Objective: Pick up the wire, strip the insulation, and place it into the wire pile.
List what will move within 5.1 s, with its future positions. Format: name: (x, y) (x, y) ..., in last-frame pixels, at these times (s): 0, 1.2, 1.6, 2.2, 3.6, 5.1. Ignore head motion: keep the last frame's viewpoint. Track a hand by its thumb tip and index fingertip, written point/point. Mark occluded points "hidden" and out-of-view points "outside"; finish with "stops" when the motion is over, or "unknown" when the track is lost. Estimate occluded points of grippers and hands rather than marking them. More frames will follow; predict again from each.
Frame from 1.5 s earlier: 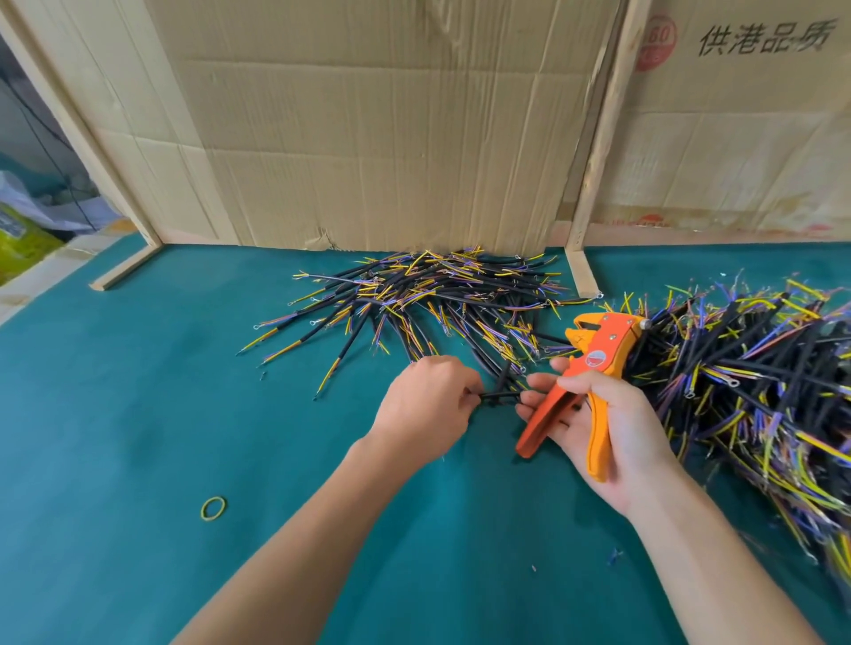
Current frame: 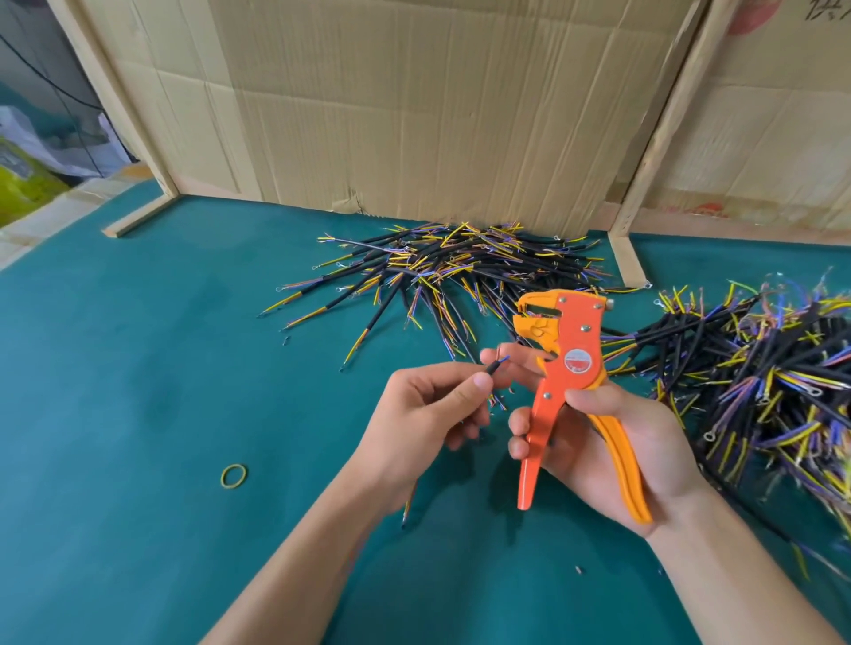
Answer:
orange wire stripper: (576, 364) (550, 385) (532, 396) (534, 395) (555, 379) (557, 378)
black wire with colored leads: (445, 428) (417, 428) (423, 430) (426, 434) (431, 428) hidden
left hand: (484, 378)/(504, 387) (447, 363)/(454, 351) (445, 368)/(457, 354) (447, 374)/(464, 357) (453, 368)/(460, 363) (448, 149)/(455, 156)
right hand: (563, 400)/(497, 359) (520, 411)/(488, 381) (495, 427)/(466, 399) (497, 421)/(463, 403) (531, 416)/(490, 394) (524, 418)/(492, 389)

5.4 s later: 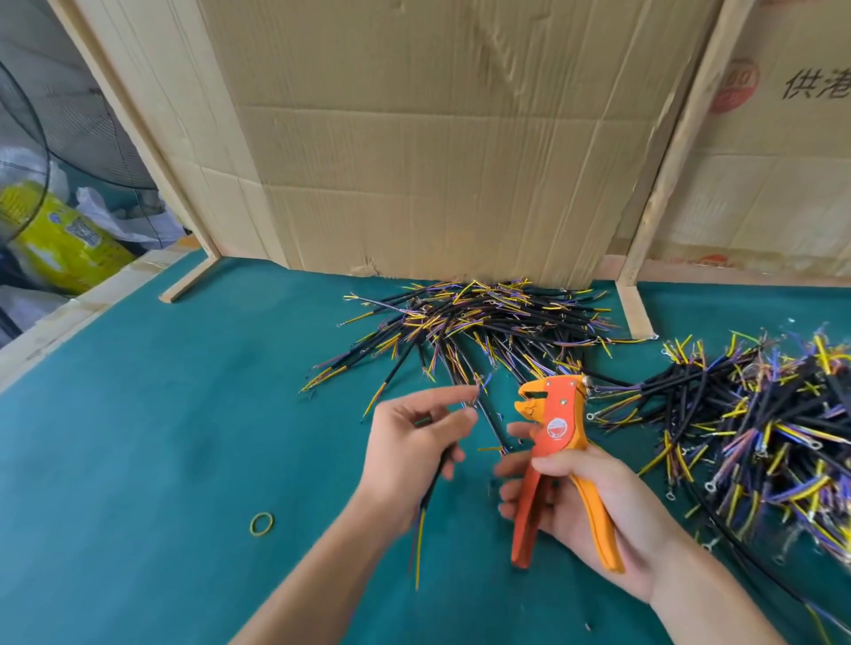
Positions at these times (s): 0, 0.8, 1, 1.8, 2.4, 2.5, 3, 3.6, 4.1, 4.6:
orange wire stripper: (558, 431) (549, 429) (539, 435) (541, 439) (540, 439) (541, 439) (551, 431) (524, 444) stops
black wire with colored leads: (439, 468) (429, 462) (425, 455) (429, 454) (432, 452) (432, 453) (431, 458) (427, 457) (434, 457) (435, 456)
left hand: (471, 415)/(479, 398) (456, 395)/(460, 396) (459, 397)/(464, 396) (461, 406)/(470, 404) (461, 408)/(470, 405) (461, 408)/(470, 405) (472, 409)/(476, 406) (458, 408)/(467, 404) stops
right hand: (531, 472)/(499, 434) (523, 456)/(492, 423) (507, 459)/(482, 433) (503, 461)/(485, 457) (501, 472)/(486, 460) (500, 467)/(488, 460) (510, 446)/(492, 447) (493, 480)/(471, 465) (484, 495)/(475, 466) (486, 476)/(478, 466)

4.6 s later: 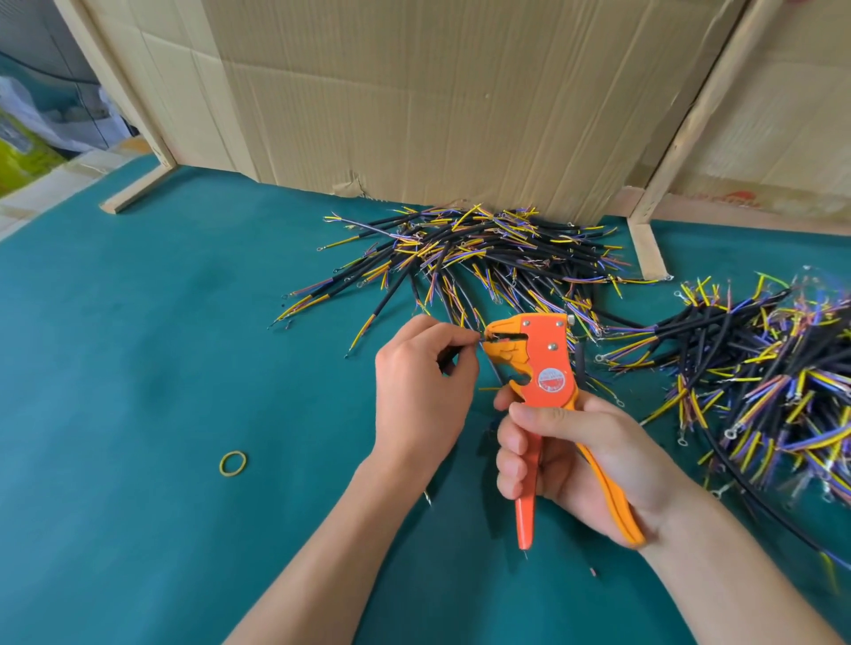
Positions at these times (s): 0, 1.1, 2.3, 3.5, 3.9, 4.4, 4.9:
orange wire stripper: (551, 384) (583, 358) (592, 358) (560, 384) (579, 376) (603, 360) (603, 358)
black wire with colored leads: (432, 395) (441, 400) (461, 434) (435, 412) (432, 408) (434, 407) (443, 421)
left hand: (463, 348)/(478, 341) (485, 352)/(494, 349) (488, 356)/(487, 352) (471, 350)/(487, 348) (490, 351)/(486, 329) (486, 348)/(478, 334) (502, 362)/(501, 354)
right hand: (501, 418)/(486, 407) (541, 390)/(502, 343) (559, 389)/(512, 345) (517, 400)/(480, 405) (534, 387)/(490, 388) (561, 397)/(534, 374) (558, 396)/(524, 354)

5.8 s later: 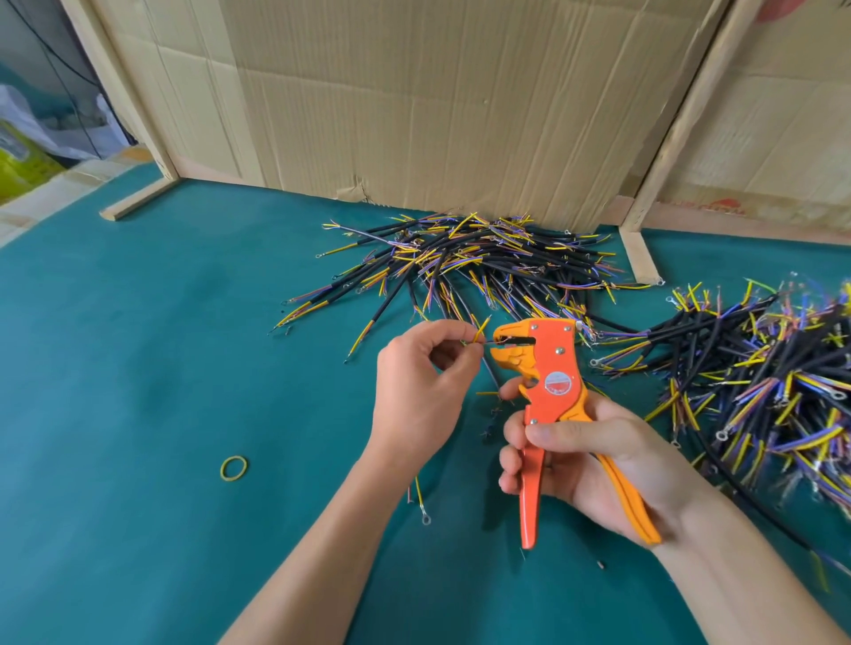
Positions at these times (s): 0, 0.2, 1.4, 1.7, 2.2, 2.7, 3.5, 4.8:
orange wire stripper: (557, 387) (561, 387) (572, 378) (610, 458) (580, 375) (585, 371) (573, 366) (566, 366)
black wire with colored leads: (428, 404) (429, 405) (491, 415) (603, 393) (809, 352) stops
black wire with colored leads: (386, 305) (386, 305) (386, 305) (386, 305) (398, 279) (430, 363) (476, 384) (432, 399)
left hand: (472, 348)/(480, 345) (475, 352)/(483, 348) (525, 318)/(521, 329) unknown
right hand: (520, 440)/(494, 394) (516, 417)/(491, 395) (545, 430)/(503, 385) (543, 414)/(518, 385) (555, 394)/(513, 374) (557, 399)/(516, 364) (541, 397)/(510, 346) (531, 405)/(496, 371)

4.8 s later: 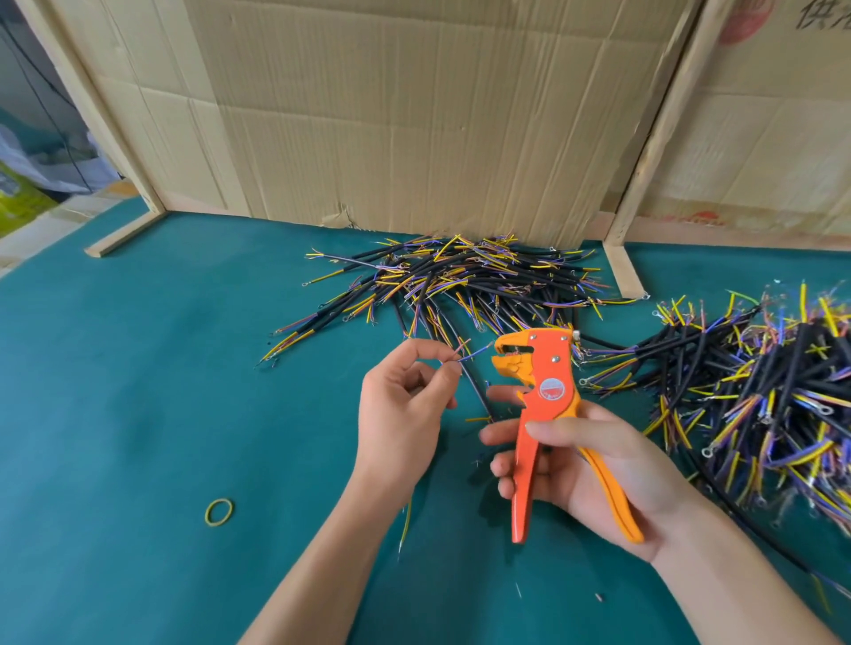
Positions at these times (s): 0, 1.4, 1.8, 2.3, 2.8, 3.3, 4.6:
orange wire stripper: (552, 392) (551, 404) (554, 403) (572, 389) (530, 407) stops
left hand: (452, 363)/(457, 367) (455, 370)/(464, 369) (453, 367)/(464, 365) (447, 362)/(454, 361) (450, 365)/(461, 367) (454, 376)/(467, 371) (455, 374)/(474, 368)
right hand: (518, 436)/(484, 399) (513, 454)/(493, 436) (505, 445)/(499, 438) (526, 435)/(514, 411) (493, 459)/(472, 431) (481, 464)/(479, 449) (490, 462)/(482, 437)

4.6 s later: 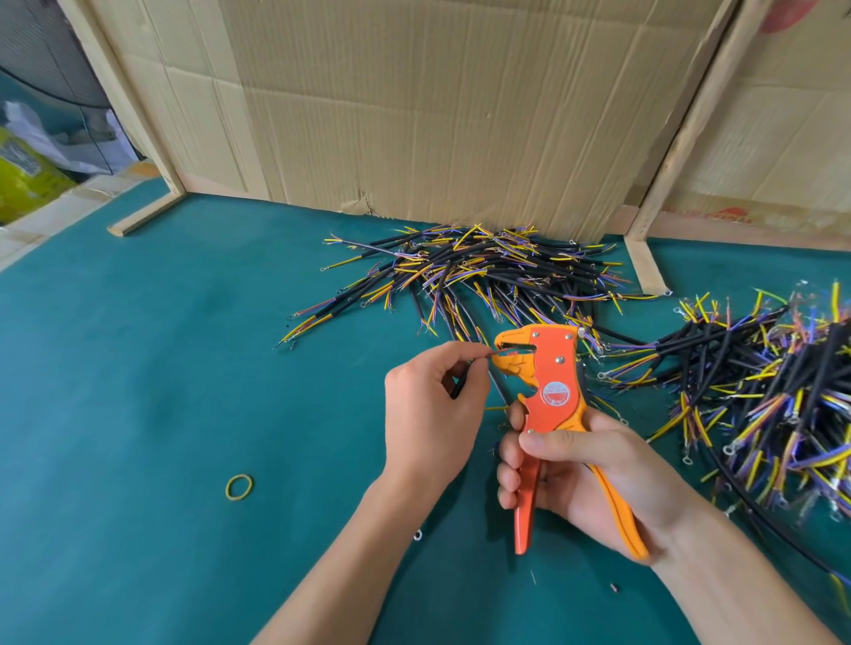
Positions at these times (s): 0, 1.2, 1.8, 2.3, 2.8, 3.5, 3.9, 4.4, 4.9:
orange wire stripper: (555, 398) (577, 390) (600, 385) (602, 386) (597, 381) (660, 354) (680, 347) (688, 337) (673, 343)
black wire with colored leads: (443, 412) (452, 414) (481, 424) (842, 395) stops
black wire with colored leads: (419, 305) (419, 305) (419, 305) (419, 305) (428, 332) (555, 378) (550, 356) (571, 378) (574, 399)
left hand: (475, 362)/(495, 356) (489, 359)/(465, 337) (516, 348)/(525, 361) (604, 234)/(594, 231) (442, 332)/(450, 346) (473, 433)/(489, 439) (459, 387)/(453, 411) (486, 459)/(501, 450) (511, 463)/(495, 466)
right hand: (512, 449)/(503, 424) (519, 410)/(569, 462) (567, 413)/(531, 386) (563, 433)/(542, 386) (568, 407)/(533, 378) (638, 375)/(589, 331) (663, 364)/(614, 321) (677, 352)/(613, 308) (668, 355)/(593, 315)

